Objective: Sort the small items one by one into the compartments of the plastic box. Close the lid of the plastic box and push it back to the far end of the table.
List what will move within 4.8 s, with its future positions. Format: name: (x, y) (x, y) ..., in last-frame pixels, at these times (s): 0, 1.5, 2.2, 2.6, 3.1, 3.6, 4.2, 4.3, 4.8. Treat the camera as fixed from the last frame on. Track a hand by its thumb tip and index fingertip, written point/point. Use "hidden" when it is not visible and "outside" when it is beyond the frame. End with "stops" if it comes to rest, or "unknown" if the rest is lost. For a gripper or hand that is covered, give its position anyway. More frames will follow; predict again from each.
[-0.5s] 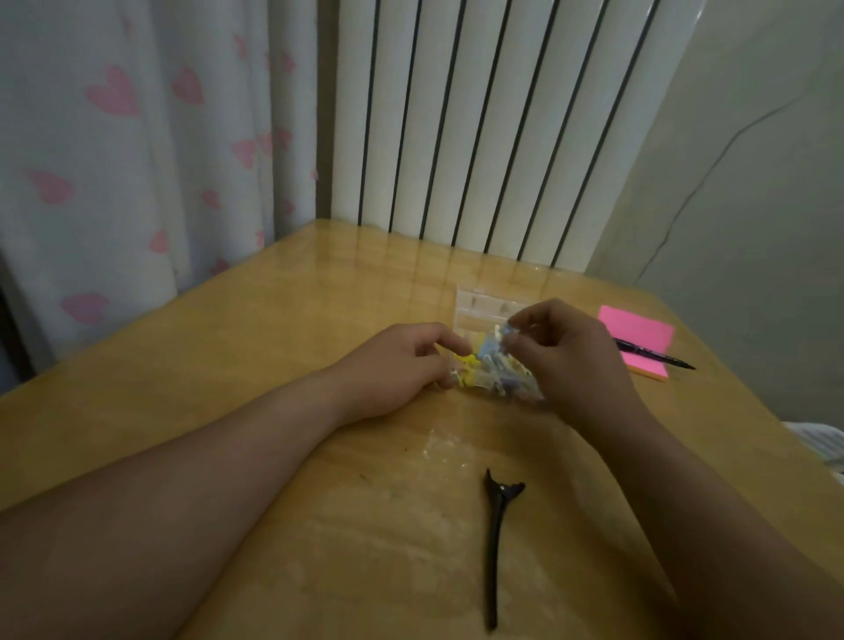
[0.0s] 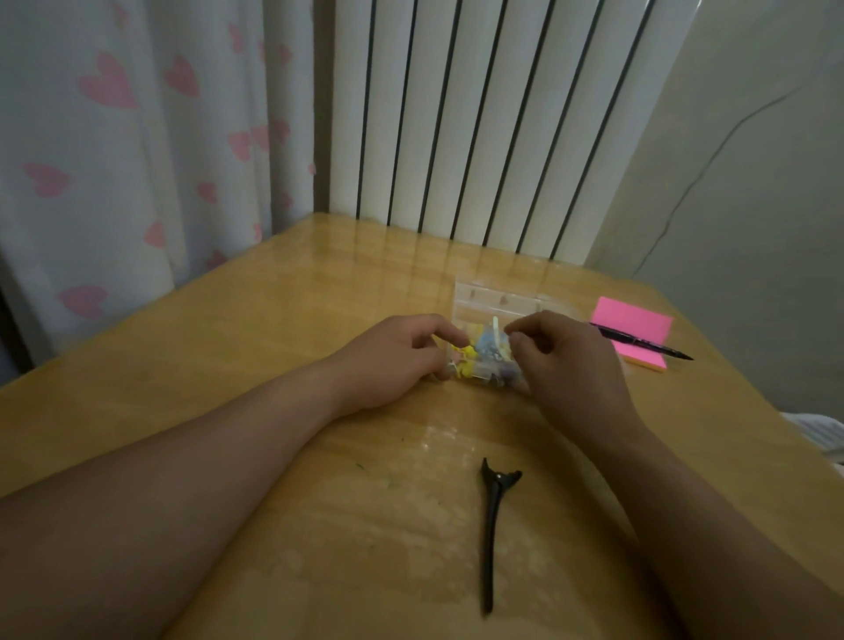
long black hair clip: (491, 523) (480, 498) (556, 342) (541, 358) stops
clear plastic box with hinged lid: (504, 348) (504, 348) (504, 348) (504, 348) (504, 348) (504, 348) (526, 355) (529, 354) (539, 356)
left hand: (447, 361)/(470, 346) (448, 361)/(471, 347) (444, 360)/(470, 346) (453, 357)/(472, 346) (435, 345)/(454, 308) (447, 300)/(450, 310) (463, 292)/(473, 284) (464, 284)/(477, 287) (504, 348)/(485, 324)
right hand: (519, 333)/(507, 326) (495, 466)/(485, 458) (563, 343)/(558, 338) (551, 357)/(550, 349) (616, 317)/(614, 311) (609, 313)/(594, 335) (600, 338)/(585, 315) (608, 326)/(593, 318) (586, 390)/(595, 353)

